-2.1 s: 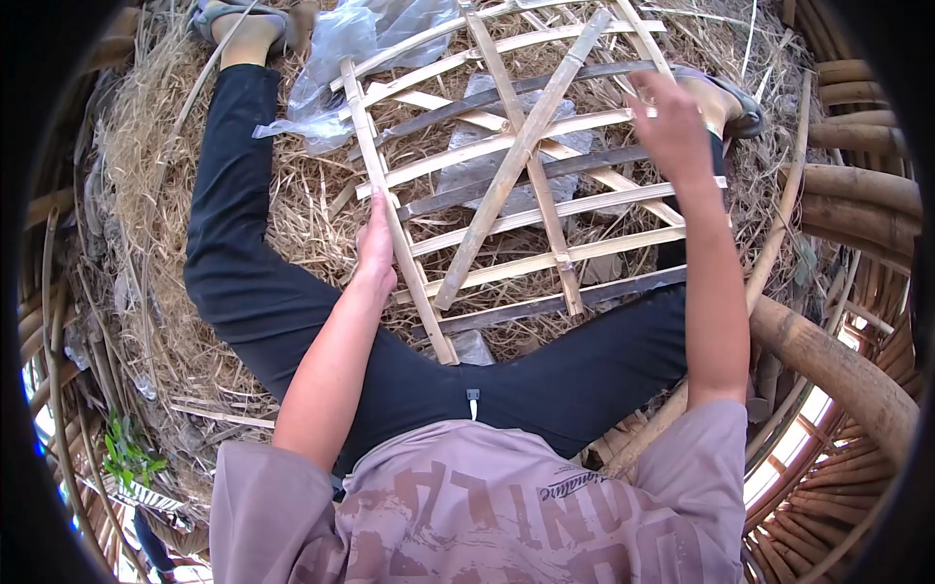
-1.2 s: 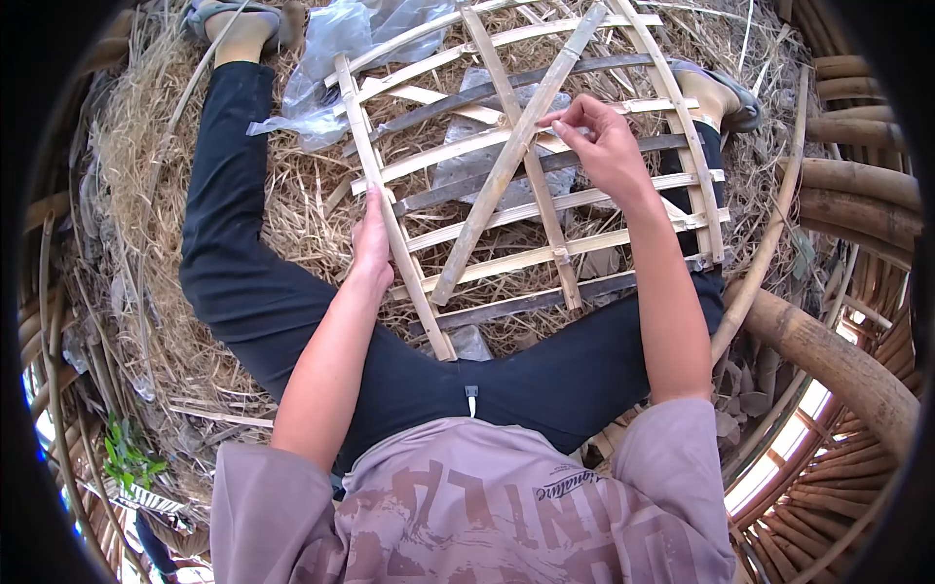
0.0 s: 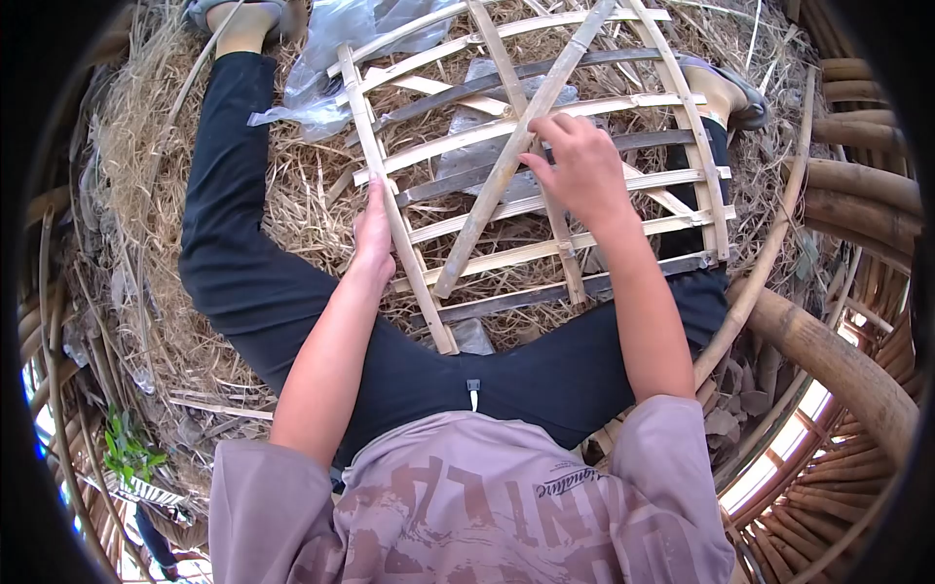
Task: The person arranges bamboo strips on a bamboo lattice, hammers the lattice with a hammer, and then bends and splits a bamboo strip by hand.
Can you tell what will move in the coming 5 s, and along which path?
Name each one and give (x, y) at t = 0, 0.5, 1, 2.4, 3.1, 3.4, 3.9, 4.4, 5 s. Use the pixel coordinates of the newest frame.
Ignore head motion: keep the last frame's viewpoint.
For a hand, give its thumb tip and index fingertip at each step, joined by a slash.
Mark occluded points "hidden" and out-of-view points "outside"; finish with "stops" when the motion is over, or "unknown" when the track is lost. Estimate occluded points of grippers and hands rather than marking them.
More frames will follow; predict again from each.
right hand: (531, 151)/(539, 128) (547, 136)/(551, 132) (654, 109)/(657, 109) (570, 116)/(580, 105) (601, 86)/(595, 89) (634, 64)/(631, 66) (652, 43)/(637, 37) (841, 109)/(842, 103) (742, 182)/(743, 177)

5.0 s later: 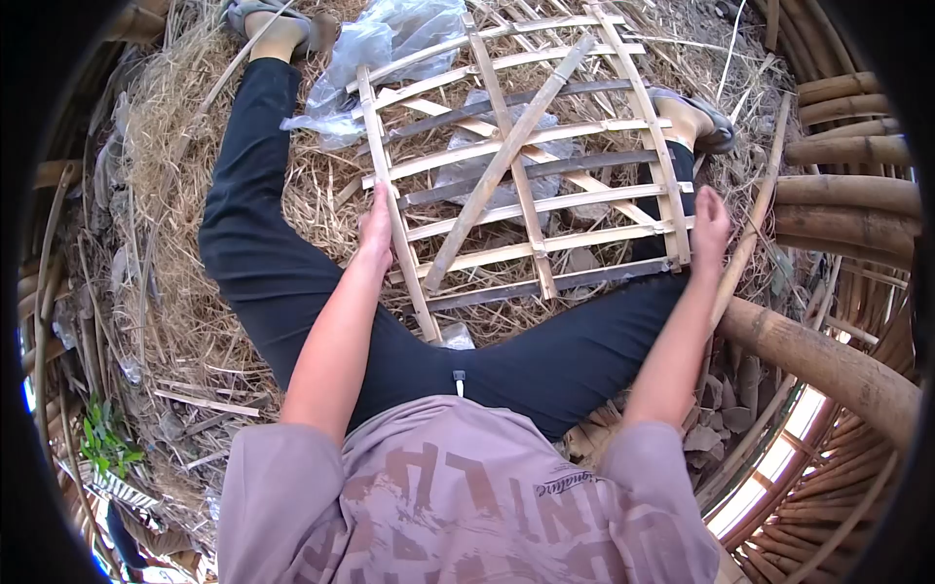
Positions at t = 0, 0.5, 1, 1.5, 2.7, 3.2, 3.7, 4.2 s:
right hand: (702, 190)/(704, 188) (693, 194)/(693, 197) (680, 194)/(691, 192) stops

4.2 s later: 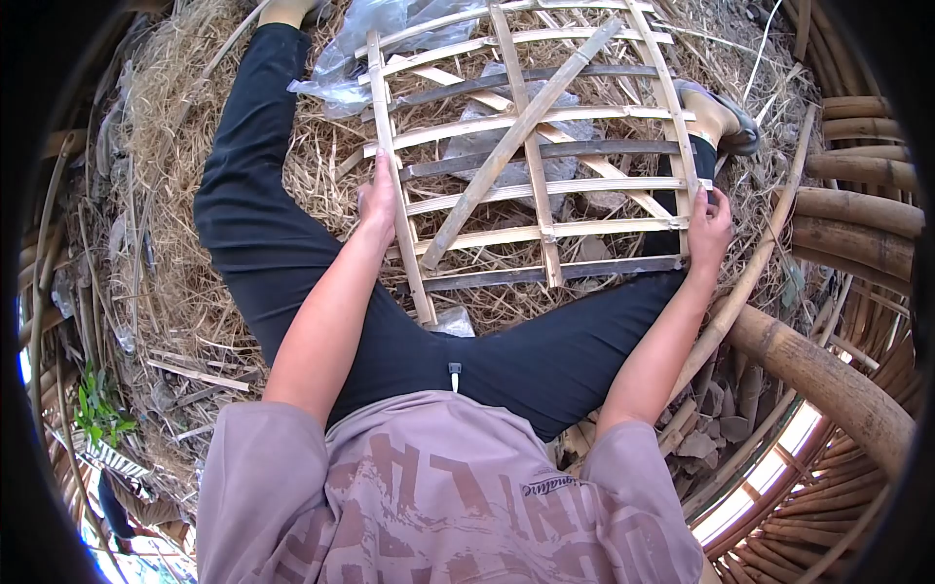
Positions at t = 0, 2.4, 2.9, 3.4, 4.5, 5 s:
bamboo lattice panel: (524, 128) (524, 129) (524, 129) (525, 125) (540, 96) outside
left hand: (381, 153)/(394, 176) (380, 151)/(397, 182) (379, 151)/(399, 181) (381, 153)/(383, 187) (384, 116)/(383, 138) unknown

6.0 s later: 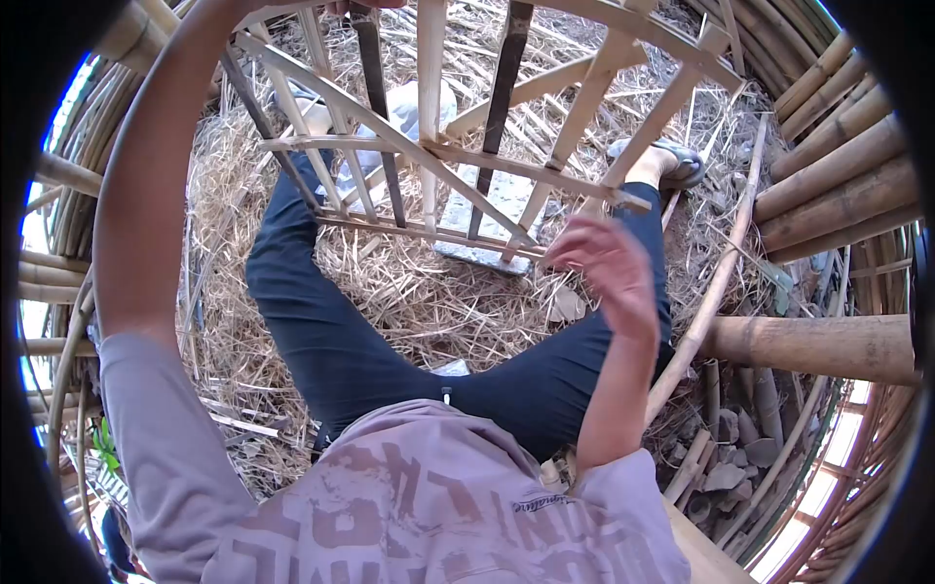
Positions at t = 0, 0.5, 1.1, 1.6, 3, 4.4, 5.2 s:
bamboo lattice panel: (431, 149) (423, 164) (428, 154) (531, 86) (565, 88) (385, 42) (499, 144)
left hand: (397, 2)/outside (402, 9)/(346, 3) (171, 161)/(180, 154) (336, 156)/(327, 147) (486, 168)/(470, 133) (171, 154)/(187, 168) (338, 168)/(340, 191)
right hand: (588, 269)/(576, 220) (617, 137)/(652, 123) (674, 134)/(657, 154) (697, 149)/(693, 163) (642, 68)/(642, 66) (586, 213)/(582, 212) (630, 213)/(609, 220)

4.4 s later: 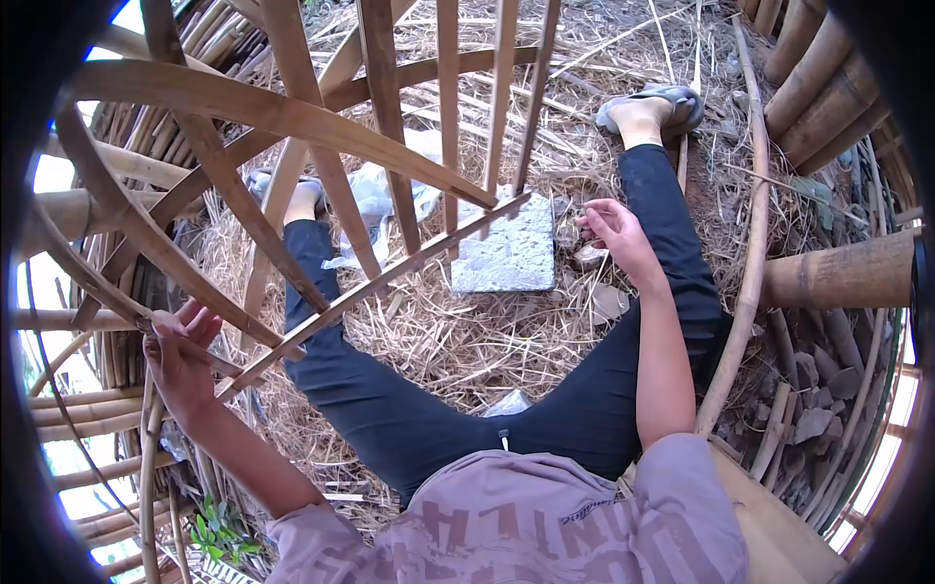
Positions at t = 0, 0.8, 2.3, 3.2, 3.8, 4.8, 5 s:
bamboo lattice panel: (299, 124) (463, 176) (465, 190) stops
left hand: (156, 323)/(177, 327) (315, 265)/(327, 284) (366, 251)/(372, 272) (368, 252)/(376, 271) (371, 252)/(378, 270) stops
right hand: (589, 211)/(586, 209) (638, 193)/(618, 207) (608, 196)/(605, 218) (605, 199)/(602, 217) stops

